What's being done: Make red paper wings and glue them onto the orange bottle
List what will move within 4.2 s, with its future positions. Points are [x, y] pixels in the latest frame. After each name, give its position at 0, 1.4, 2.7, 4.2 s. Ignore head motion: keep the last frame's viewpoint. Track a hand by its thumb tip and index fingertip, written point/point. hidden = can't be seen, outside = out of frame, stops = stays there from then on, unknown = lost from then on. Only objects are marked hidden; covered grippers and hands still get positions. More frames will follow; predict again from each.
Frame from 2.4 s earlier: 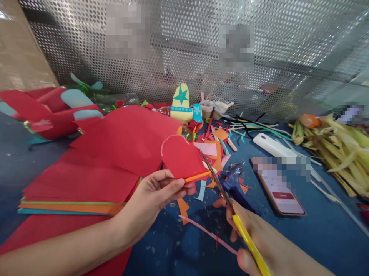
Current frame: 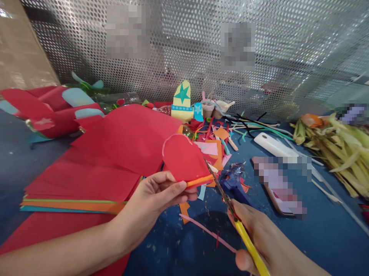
red rounded paper wing: [184, 159] [190, 169] [215, 188] [192, 167]
short orange straw: [199, 181] [199, 187] [211, 213] [202, 199]
scissors with yellow and red handles: [234, 215] [234, 199] [229, 238] [229, 238]
blue hot glue gun: [234, 184] [234, 184] [234, 184] [264, 166]
left hand: [190, 183]/[180, 186] [193, 187]/[186, 191] [198, 222]/[200, 219] [190, 200]/[199, 200]
right hand: [241, 267]/[233, 234] [239, 207]/[248, 204] [220, 210]/[221, 204] [259, 176]/[258, 167]

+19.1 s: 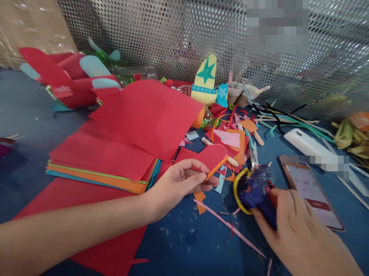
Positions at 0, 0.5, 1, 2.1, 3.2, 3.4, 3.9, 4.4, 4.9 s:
red rounded paper wing: [210, 157] [210, 157] [210, 157] [210, 160] [205, 162] [213, 196] [215, 201] stops
short orange straw: [216, 168] [232, 185] [238, 212] [238, 196] [240, 194] [238, 198] [218, 220] [218, 226] [226, 228]
left hand: [211, 172]/[205, 173] [222, 191]/[214, 191] [231, 213]/[223, 214] [197, 163]/[204, 159] [202, 175]/[204, 174] [214, 227]/[216, 220] [199, 245]/[203, 234] [197, 226]/[207, 229] [198, 223]/[209, 218]
right hand: [272, 208]/[265, 200] [266, 211]/[271, 204] [272, 216]/[266, 216] [264, 202]/[258, 200] [265, 201]/[261, 201] [262, 205]/[256, 204] [244, 219]/[237, 223] [259, 229]/[236, 228] [270, 242]/[240, 231]

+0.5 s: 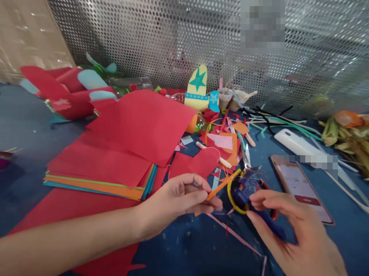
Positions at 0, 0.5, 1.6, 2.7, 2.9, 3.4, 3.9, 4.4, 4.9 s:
red rounded paper wing: [205, 162] [205, 162] [204, 164] [200, 165] [208, 198] [211, 203] stops
short orange straw: [223, 186] [230, 211] [230, 196] [232, 195] [230, 198] [212, 221] [213, 227] [222, 229] [212, 225]
left hand: [214, 192]/[207, 193] [223, 212]/[216, 214] [191, 166]/[198, 162] [196, 178]/[198, 177] [209, 228]/[211, 221] [195, 246]/[199, 236] [193, 228]/[203, 231] [193, 225]/[204, 220] [192, 225]/[204, 226]
right hand: [255, 209]/[260, 202] [261, 213]/[255, 214] [254, 201]/[248, 199] [255, 200]/[251, 200] [252, 204]/[247, 203] [236, 217]/[231, 223] [249, 226]/[231, 229] [262, 239]/[235, 231] [248, 234]/[226, 227]

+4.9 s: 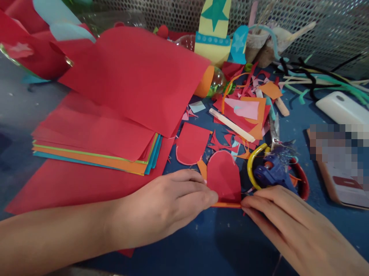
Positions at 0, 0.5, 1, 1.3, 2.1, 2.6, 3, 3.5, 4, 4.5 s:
red rounded paper wing: [224, 178] [224, 177] [224, 178] [224, 176] [225, 174] [225, 173] [225, 174] [249, 187] [264, 175] [247, 190]
left hand: [203, 204]/[216, 205] [205, 212]/[213, 210] [216, 208]/[212, 211] [212, 205]/[211, 209] [217, 203]/[221, 205] [216, 199]/[219, 201] [217, 199]/[218, 199] [237, 177]/[235, 181] [259, 163]/[267, 164] [254, 159]/[253, 158]
right hand: [275, 220]/[240, 205] [274, 222]/[239, 208] [257, 212]/[234, 210] [257, 214]/[235, 209] [255, 207]/[233, 199] [261, 209]/[232, 202] [259, 211]/[232, 201] [273, 192]/[270, 194] [294, 179]/[291, 179] [283, 177]/[276, 175]

